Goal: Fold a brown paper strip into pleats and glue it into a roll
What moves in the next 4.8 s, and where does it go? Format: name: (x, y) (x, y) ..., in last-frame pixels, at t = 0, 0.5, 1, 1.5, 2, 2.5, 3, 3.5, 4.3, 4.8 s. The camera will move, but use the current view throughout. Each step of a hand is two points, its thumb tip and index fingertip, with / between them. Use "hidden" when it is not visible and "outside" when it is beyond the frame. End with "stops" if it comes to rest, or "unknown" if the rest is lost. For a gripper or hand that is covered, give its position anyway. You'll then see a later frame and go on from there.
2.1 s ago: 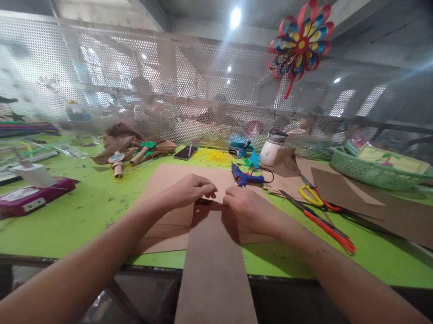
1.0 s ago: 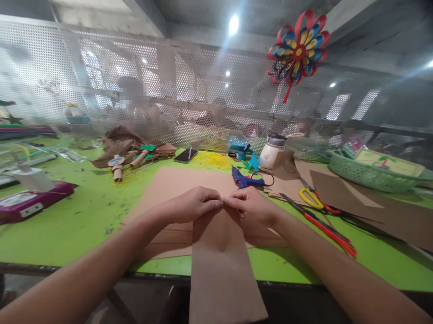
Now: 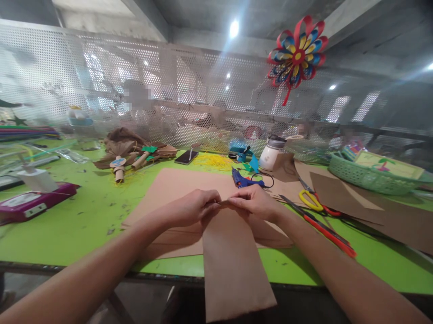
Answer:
brown paper strip: (233, 257) (236, 249) (235, 252) (238, 251) (234, 255) (208, 254) (221, 262) (221, 256) (227, 250) (222, 259)
left hand: (221, 206)/(218, 211) (219, 205)/(212, 216) (220, 205)/(211, 215) (219, 202)/(208, 211) (227, 219)/(226, 226) (219, 193)/(221, 199) (218, 210)/(219, 214) (214, 208)/(217, 209) (218, 211)/(214, 214) (214, 212)/(211, 215)
right hand: (230, 203)/(228, 209) (233, 200)/(233, 204) (235, 196)/(239, 202) (241, 191)/(243, 198) (240, 222)/(230, 213) (232, 204)/(230, 208) (224, 210)/(221, 214) (230, 211)/(227, 212) (225, 213)/(224, 214) (225, 213)/(224, 215)

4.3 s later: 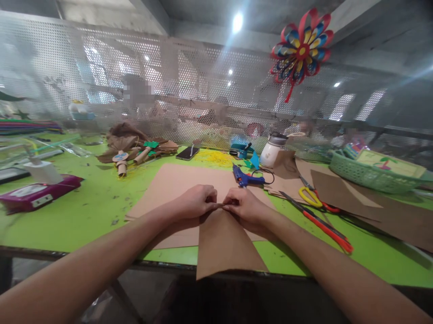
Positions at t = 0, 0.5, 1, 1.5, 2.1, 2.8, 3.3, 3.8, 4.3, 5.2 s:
brown paper strip: (226, 242) (221, 250) (219, 246) (219, 254) (217, 256) (218, 257) (237, 241) (248, 242) (241, 242) (234, 246)
left hand: (218, 206)/(213, 208) (214, 206)/(211, 209) (203, 207)/(210, 209) (196, 206)/(211, 210) (205, 205)/(212, 212) (203, 209)/(212, 213) (231, 193)/(223, 206) (233, 191)/(227, 204) (233, 194)/(230, 203) (230, 196)/(228, 202)
right hand: (225, 207)/(224, 208) (225, 208)/(223, 209) (232, 208)/(229, 214) (238, 209)/(235, 215) (233, 212)/(236, 216) (234, 212)/(237, 214) (239, 195)/(233, 201) (236, 190)/(229, 191) (235, 190)/(235, 197) (232, 195)/(231, 195)

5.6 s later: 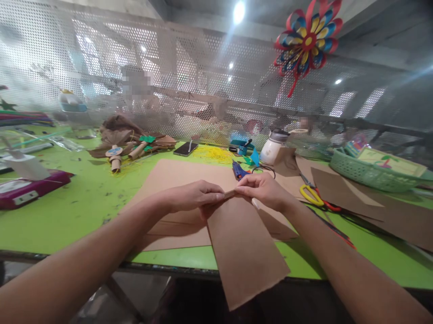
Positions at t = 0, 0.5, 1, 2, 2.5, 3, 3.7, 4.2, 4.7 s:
brown paper strip: (244, 245) (245, 245) (241, 244) (235, 247) (225, 243) (224, 242) (220, 238) (216, 240) (216, 237)
left hand: (229, 197)/(219, 209) (228, 201)/(221, 212) (224, 198)/(213, 209) (222, 199)/(219, 208) (221, 194)/(221, 199) (224, 198)/(223, 202) (220, 190)/(218, 198) (224, 194)/(221, 197) (221, 192)/(220, 196)
right hand: (236, 191)/(237, 194) (238, 192)/(240, 197) (238, 192)/(242, 197) (235, 198)/(239, 204) (233, 199)/(238, 207) (232, 199)/(234, 206) (230, 198)/(236, 206) (232, 198)/(243, 208) (234, 197)/(227, 202)

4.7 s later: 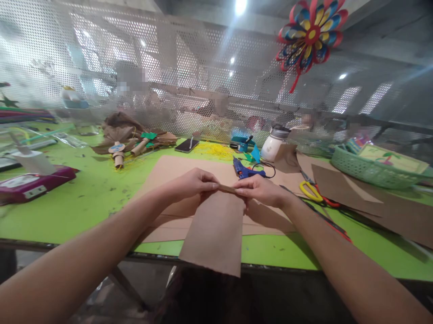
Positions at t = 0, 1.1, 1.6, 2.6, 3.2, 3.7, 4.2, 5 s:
brown paper strip: (216, 229) (215, 238) (215, 236) (224, 234) (224, 238) (223, 239) (222, 241) (221, 232)
left hand: (221, 187)/(220, 191) (217, 172)/(221, 179) (215, 194)/(215, 199) (214, 198)/(216, 201) (206, 200)/(216, 201) (207, 201)/(214, 205) (212, 184)/(219, 187) (222, 189)/(217, 200)
right hand: (234, 192)/(227, 197) (235, 191)/(236, 202) (226, 197)/(228, 204) (229, 199)/(227, 206) (237, 203)/(229, 205) (235, 205)/(228, 205) (229, 203)/(230, 207) (227, 192)/(223, 195)

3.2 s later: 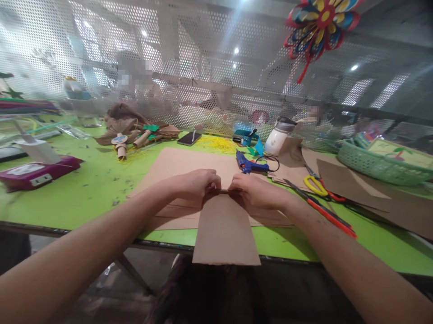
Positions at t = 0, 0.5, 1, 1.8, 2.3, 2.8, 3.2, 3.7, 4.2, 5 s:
brown paper strip: (225, 229) (224, 229) (223, 232) (222, 223) (223, 224) (226, 222) (232, 220) (232, 212) (233, 215) (239, 220)
left hand: (207, 192)/(218, 193) (208, 193)/(216, 197) (214, 175)/(221, 179) (224, 181)/(219, 191) (225, 185)/(213, 192) (226, 182)/(225, 188) (229, 184)/(229, 187) (220, 184)/(215, 191) (222, 185)/(215, 193) (229, 187)/(219, 193)
right hand: (239, 195)/(230, 197) (237, 198)/(230, 197) (231, 195)/(231, 200) (229, 183)/(225, 186) (229, 181)/(238, 195) (233, 181)/(237, 189) (235, 182)/(231, 188) (237, 180)/(234, 185) (237, 180)/(235, 187) (234, 182)/(234, 185)

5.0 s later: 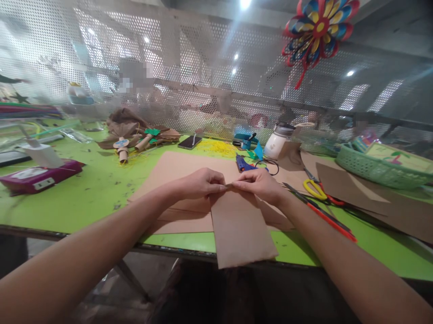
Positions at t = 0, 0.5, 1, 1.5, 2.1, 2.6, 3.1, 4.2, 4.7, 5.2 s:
brown paper strip: (240, 224) (240, 223) (241, 248) (205, 243) (231, 234) (233, 231) (232, 232) (226, 234) stops
left hand: (229, 190)/(220, 196) (224, 187)/(217, 192) (232, 201)/(226, 208) (227, 187)/(226, 192) (226, 196)/(223, 200) (221, 196)/(222, 200) (212, 198)/(222, 202) (212, 198)/(218, 198) (224, 196)/(220, 198) (215, 199)/(217, 199)
right hand: (234, 185)/(235, 189) (243, 178)/(245, 185) (248, 200)/(235, 192) (245, 192)/(242, 191) (232, 197)/(231, 200) (237, 199)/(234, 201) (249, 199)/(242, 202) (231, 200)/(231, 200) (229, 197)/(227, 200) (239, 205)/(232, 199)

